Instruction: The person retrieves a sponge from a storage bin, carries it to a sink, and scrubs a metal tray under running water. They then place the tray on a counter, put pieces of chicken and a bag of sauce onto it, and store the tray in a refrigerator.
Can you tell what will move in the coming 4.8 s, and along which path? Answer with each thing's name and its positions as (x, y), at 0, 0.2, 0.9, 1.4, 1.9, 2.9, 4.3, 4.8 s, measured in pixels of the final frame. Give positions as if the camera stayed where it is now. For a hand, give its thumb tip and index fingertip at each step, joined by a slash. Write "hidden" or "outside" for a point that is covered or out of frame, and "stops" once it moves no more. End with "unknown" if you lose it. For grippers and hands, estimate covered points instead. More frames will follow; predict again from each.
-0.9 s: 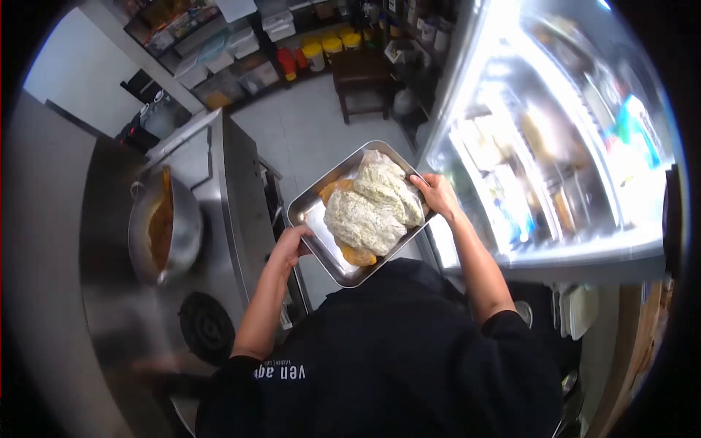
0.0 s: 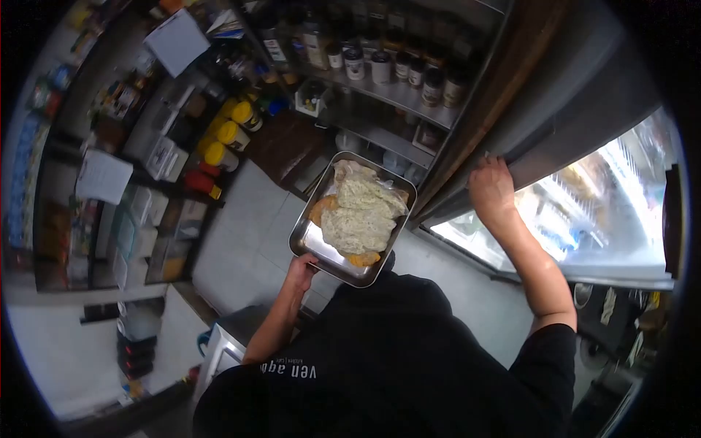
metal tray of chicken and bagged sauce: (353, 218) (356, 218) (357, 214) (359, 238) (349, 227) (366, 220) (410, 194) (390, 211)
glass refrigerator door: (570, 192) (577, 215) (548, 305) (507, 358) (440, 372) stops
small steel pan of wrapped food: hidden hidden hidden hidden (394, 169) (396, 170) (365, 174) (365, 172)
left hand: (315, 256)/(319, 247) (314, 249)/(319, 241) (311, 212)/(319, 208) (321, 216)/(330, 220) (316, 224)/(325, 229) (399, 151)/(401, 156) (351, 169)/(358, 166) (351, 166)/(360, 163)
right hand: (473, 178)/(475, 177) (481, 198)/(484, 197) (399, 302)/(414, 310) (359, 318)/(377, 337) (312, 263)/(332, 269) (338, 281)/(356, 280) (395, 221)/(404, 236) (368, 256)/(374, 261)

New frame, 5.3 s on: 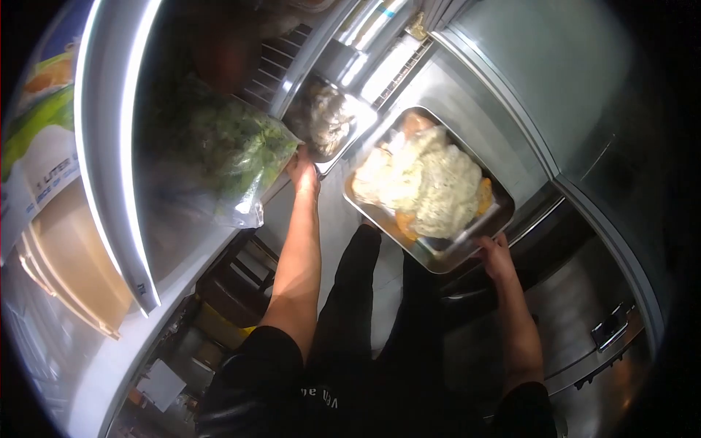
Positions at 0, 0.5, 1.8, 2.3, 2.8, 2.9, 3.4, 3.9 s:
metal tray of chicken and bagged sauce: (428, 188) (331, 129) (376, 406) hidden hidden hidden hidden hidden
glass refrigerator door: (559, 93) (559, 93) hidden hidden outside stops
left hand: (302, 143)/(301, 139) (277, 159)/(299, 143) (504, 381)/(535, 355) (397, 429)/(404, 406) (374, 413)/(379, 395) outside outside outside
right hand: (476, 235)/(478, 224) (355, 154)/(357, 144) unknown

